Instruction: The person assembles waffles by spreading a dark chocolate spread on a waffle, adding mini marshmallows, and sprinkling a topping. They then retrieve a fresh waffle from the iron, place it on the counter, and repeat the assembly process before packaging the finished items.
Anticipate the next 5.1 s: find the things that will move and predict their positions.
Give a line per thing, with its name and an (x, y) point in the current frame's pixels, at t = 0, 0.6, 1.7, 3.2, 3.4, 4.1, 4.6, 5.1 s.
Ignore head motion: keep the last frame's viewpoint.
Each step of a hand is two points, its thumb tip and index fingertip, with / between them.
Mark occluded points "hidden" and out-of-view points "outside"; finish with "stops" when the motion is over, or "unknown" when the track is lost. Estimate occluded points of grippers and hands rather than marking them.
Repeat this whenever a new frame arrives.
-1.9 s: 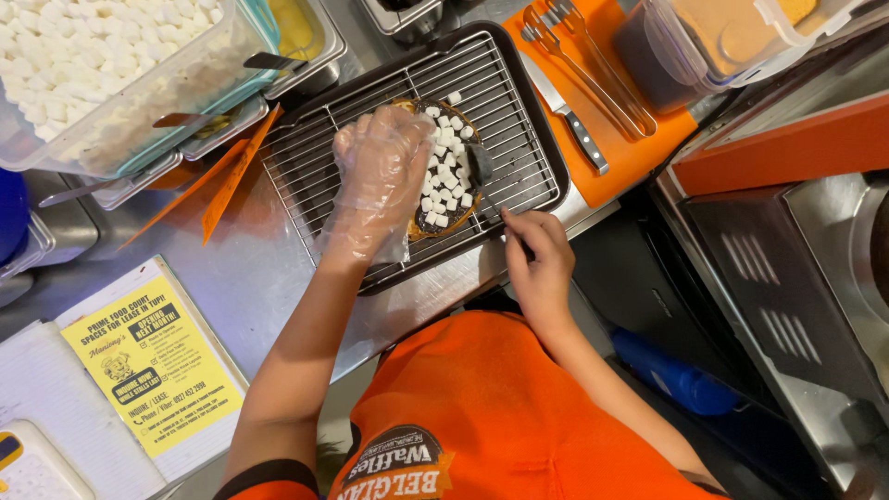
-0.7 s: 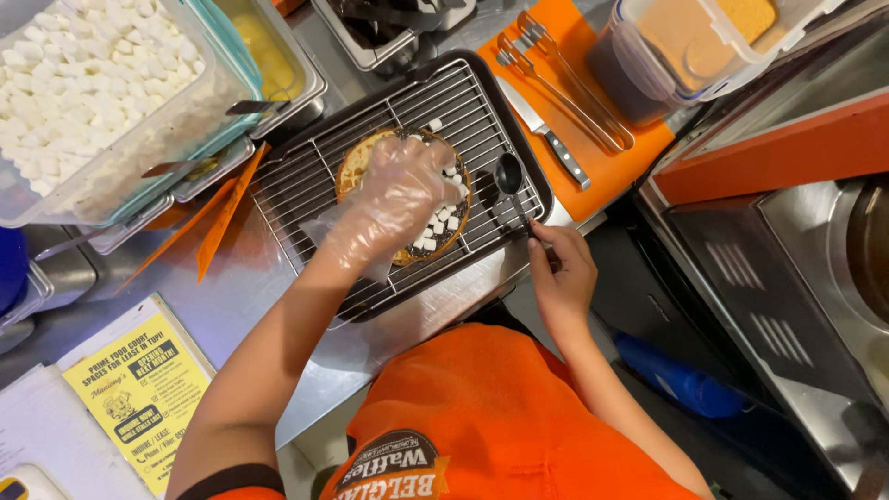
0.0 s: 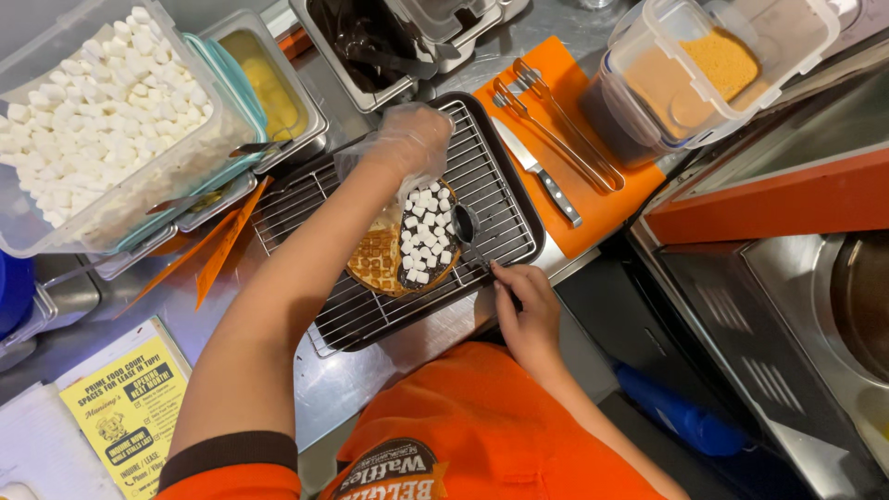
black plastic measuring spoon: (479, 251) (475, 229) (147, 106) stops
left hand: (430, 153)/(435, 144) (376, 195)/(379, 187) (320, 254)/(324, 235) (359, 236)/(363, 221) (358, 236)/(362, 221) (351, 239)/(357, 222) (350, 242)/(357, 227) (348, 239)/(352, 228)
right hand: (499, 284)/(495, 266) (496, 259)/(494, 241) (723, 43)/(701, 26) unknown

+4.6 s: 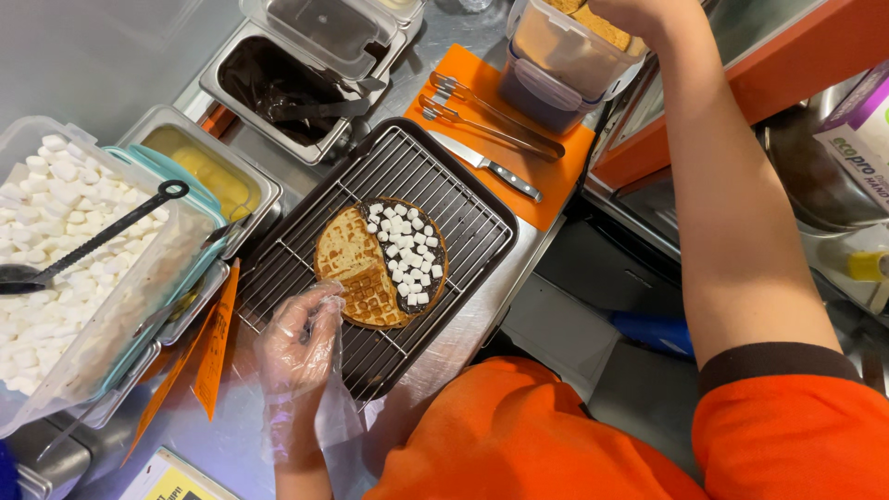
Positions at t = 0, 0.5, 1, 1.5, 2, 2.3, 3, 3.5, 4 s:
metal measuring scoop: hidden hidden (437, 200) (437, 228) (403, 215) (415, 204) (393, 184) (416, 248) (409, 269)
left hand: (332, 306)/(333, 289) (329, 304)/(329, 291) (314, 270)/(305, 238) (314, 274)/(308, 237) (308, 275)/(307, 240) (307, 273)/(307, 242) (299, 280)/(304, 245) (300, 279)/(306, 246) (294, 285)/(306, 246)

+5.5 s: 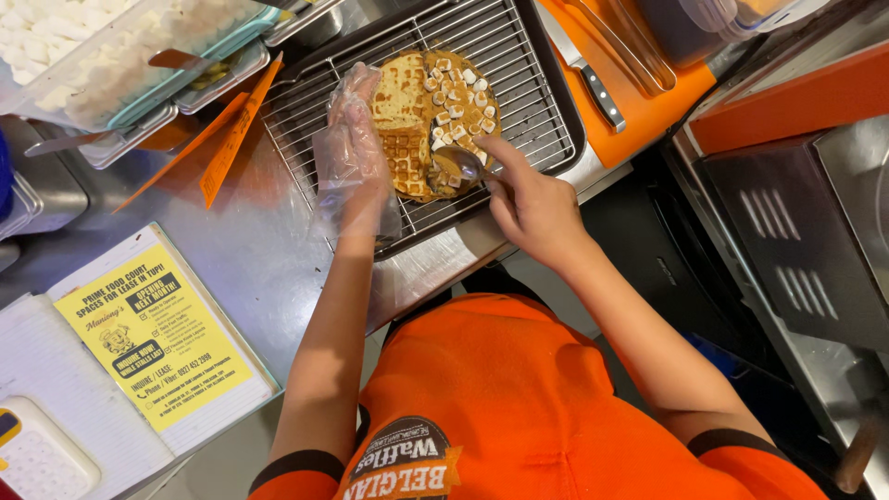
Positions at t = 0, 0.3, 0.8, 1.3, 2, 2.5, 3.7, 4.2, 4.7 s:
waffle with chocolate and marshmallows: (431, 125) (431, 125) (431, 125) (431, 125) (439, 126) (441, 100) (470, 93) (409, 113) (391, 100)
metal measuring scoop: (471, 168) (496, 149) (510, 108) (484, 52) (548, 86) (530, 123) hidden hidden hidden
metal tongs: (622, 39) (622, 39) (622, 39) (622, 39) (622, 39) (622, 39) (622, 39) (622, 39) (595, 21)
left hand: (354, 101)/(374, 73) (351, 104)/(372, 71) (350, 102)/(373, 72) (354, 96)/(373, 68) (414, 145)/(353, 127) (424, 107)/(408, 65) (501, 96)/(481, 33) (438, 137)/(444, 72) (421, 120)/(415, 56)
right hand: (496, 188)/(482, 146) (525, 176)/(513, 136) (532, 133)/(530, 81) (514, 77)/(498, 29) (565, 113)/(569, 83) (553, 144)/(552, 127) outside outside (647, 77)/(646, 38)

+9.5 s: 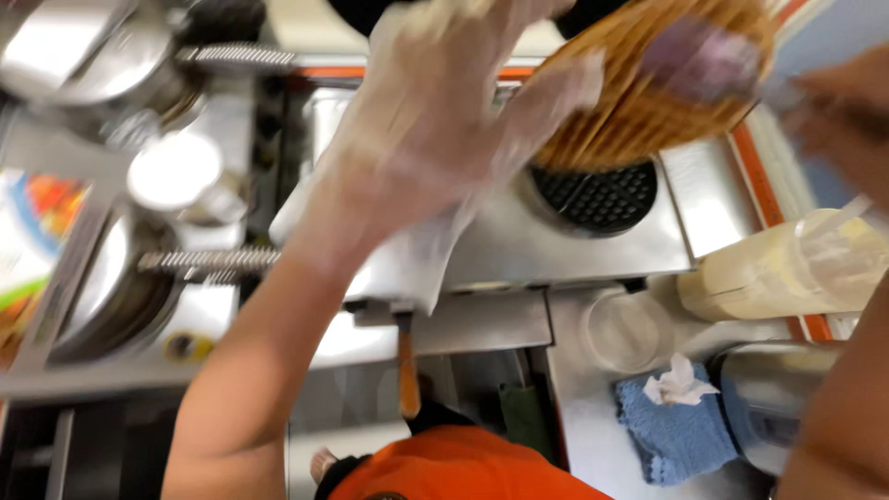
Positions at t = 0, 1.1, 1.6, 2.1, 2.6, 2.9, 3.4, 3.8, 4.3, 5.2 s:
metal tongs: (757, 83) outside outside outside outside outside outside outside outside outside
plain round waffle: (646, 81) outside outside outside outside outside outside outside outside outside
left hand: (544, 109)/(513, 41) outside unknown
right hand: (781, 128)/(780, 111) outside outside outside outside outside outside outside outside outside

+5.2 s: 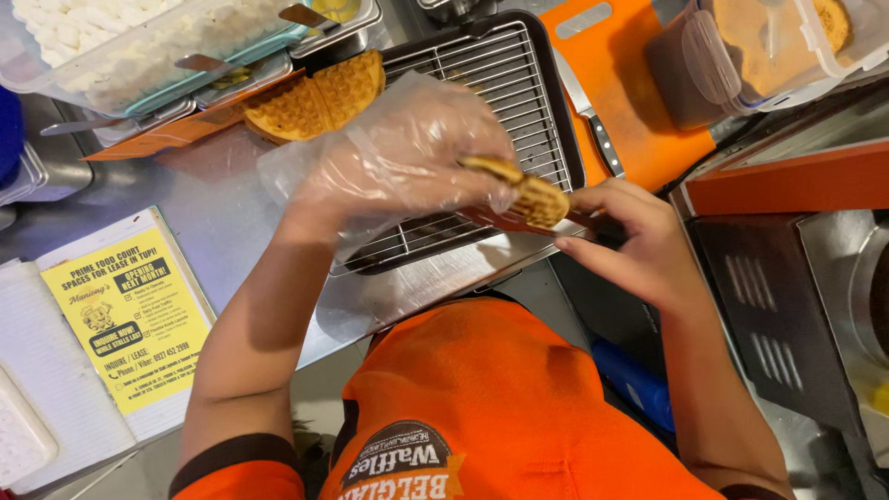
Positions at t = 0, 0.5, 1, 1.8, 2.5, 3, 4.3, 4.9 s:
metal tongs: (556, 225) (546, 177) (529, 199) (665, 120) (513, 200) (541, 185) (611, 193) (593, 191)
plain round waffle: (514, 192) (533, 140) (507, 151) (667, 83) (487, 182) (486, 175) (440, 109) (443, 153)
left hand: (505, 193)/(504, 168) (302, 139)/(303, 123) (275, 162)/(273, 142) (314, 165)/(317, 149) (341, 177)/(339, 160) (401, 164)/(373, 121) (454, 152)/(463, 114) (504, 137)/(492, 82)
right hand: (563, 242)/(570, 210) (582, 219)/(590, 217) (563, 223)/(572, 221) (657, 182)/(671, 179) (568, 234)/(577, 229) (579, 225)/(587, 215) (621, 229)/(635, 203) (603, 208)/(604, 189)

